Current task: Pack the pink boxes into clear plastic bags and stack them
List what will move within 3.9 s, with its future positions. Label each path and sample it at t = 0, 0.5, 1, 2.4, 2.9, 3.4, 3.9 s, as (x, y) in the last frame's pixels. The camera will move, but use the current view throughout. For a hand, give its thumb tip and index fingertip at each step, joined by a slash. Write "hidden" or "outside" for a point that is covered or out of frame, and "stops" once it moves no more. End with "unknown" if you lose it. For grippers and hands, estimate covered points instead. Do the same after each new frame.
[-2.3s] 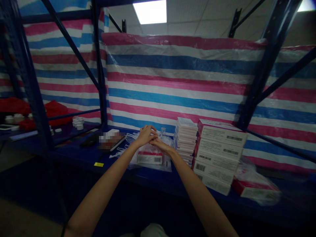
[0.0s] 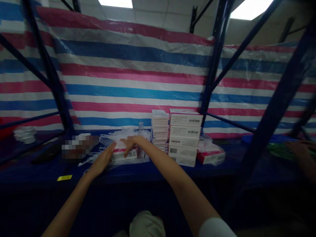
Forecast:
pink and white box in a clear plastic bag: (124, 150) (125, 158) (242, 136) (209, 143) stops
clear plastic bag with smiley face: hidden hidden (128, 147) (128, 147) (127, 147) (125, 159) (121, 158)
right hand: (125, 154)/(121, 141) (144, 176)/(138, 141) (243, 145)/(253, 125) (218, 147)/(202, 131) (179, 154)/(173, 142) (137, 144)/(132, 147) (120, 179)/(113, 169)

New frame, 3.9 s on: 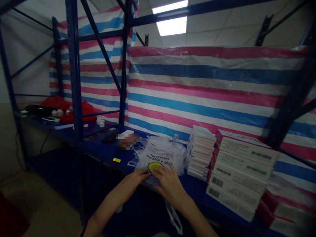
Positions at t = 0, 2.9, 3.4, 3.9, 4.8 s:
clear plastic bag with smiley face: (158, 165) hidden hidden (164, 155) (163, 152)
pink and white box: (246, 148) (246, 148) (246, 148) (246, 148) (235, 134)

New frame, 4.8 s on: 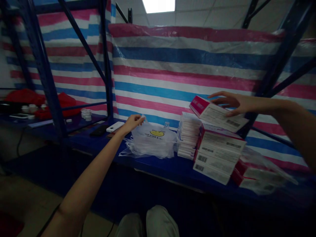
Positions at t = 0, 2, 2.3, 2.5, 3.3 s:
clear plastic bag with smiley face: (154, 138) (148, 140) (154, 141) (152, 142) (148, 135)
pink and white box: (218, 115) (150, 138) (152, 143) (150, 142) (146, 146)
left hand: (146, 118)/(143, 123) (162, 143)/(162, 142) (153, 127)/(150, 115) (152, 127)/(152, 121) (143, 105)/(143, 99)
right hand: (221, 113)/(208, 99) (142, 136)/(141, 129) (148, 135)/(147, 134) (161, 144)/(156, 138) (164, 108)/(163, 111)

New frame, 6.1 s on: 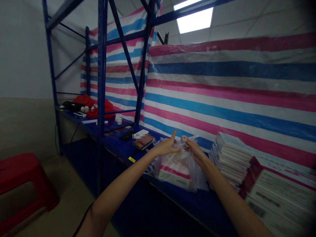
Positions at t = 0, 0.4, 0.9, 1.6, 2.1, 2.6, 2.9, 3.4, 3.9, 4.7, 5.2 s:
clear plastic bag with smiley face: (177, 165) (176, 166) (175, 165) (175, 163) (175, 165) (172, 168) (172, 169) (173, 166) (174, 169) (172, 168) outside
pink and white box: (175, 171) (174, 171) (173, 171) (173, 169) (173, 171) (171, 172) (170, 173) (172, 171) (175, 172) (174, 172) outside
left hand: (180, 150)/(179, 134) (174, 145)/(176, 144) (177, 145)/(179, 142) (160, 142)/(161, 144) (166, 152)/(167, 143) (173, 163)/(171, 153) (172, 162)/(172, 154) (172, 160)/(173, 159) (175, 171)/(170, 159) (160, 168)/(157, 155) (193, 209)/(199, 179)
right hand: (183, 137)/(180, 141) (180, 144)/(177, 147) (183, 142)/(180, 135) (192, 163)/(188, 160) (187, 182)/(188, 162) (173, 166)/(174, 152) (174, 163)/(173, 155) (176, 161)/(174, 161) (176, 164)/(170, 156) (175, 161)/(171, 156) outside/(302, 224)

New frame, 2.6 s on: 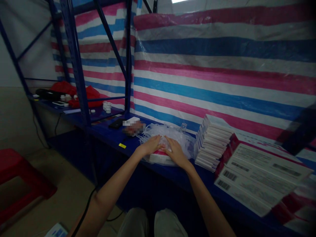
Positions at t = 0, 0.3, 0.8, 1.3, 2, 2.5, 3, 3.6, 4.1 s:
clear plastic bag with smiley face: (162, 150) (162, 151) (162, 148) (163, 150) (162, 150) (290, 222) outside outside outside
pink and white box: (161, 154) (160, 154) (162, 152) (164, 153) (163, 153) outside outside outside outside
left hand: (163, 146)/(162, 137) (162, 145)/(162, 138) (162, 143)/(163, 142) (165, 153)/(160, 142) (150, 151)/(147, 140) (176, 182)/(184, 157) (170, 158)/(171, 152) (168, 153)/(169, 149) (158, 149)/(158, 140)
right hand: (163, 148)/(164, 136) (164, 146)/(164, 139) (166, 144)/(164, 144) (166, 146)/(161, 140) (164, 144)/(161, 140) (274, 194)/(267, 184) outside outside (204, 198)/(199, 187)

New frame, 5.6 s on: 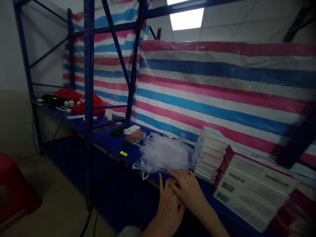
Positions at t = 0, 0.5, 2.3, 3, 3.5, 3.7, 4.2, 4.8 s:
clear plastic bag: (168, 157) (171, 164) (166, 155) (169, 157) stops
left hand: (186, 199)/(188, 185) (173, 202)/(177, 189) (161, 158)/(160, 154) unknown
right hand: (172, 182)/(168, 174) (179, 176)/(177, 173) unknown

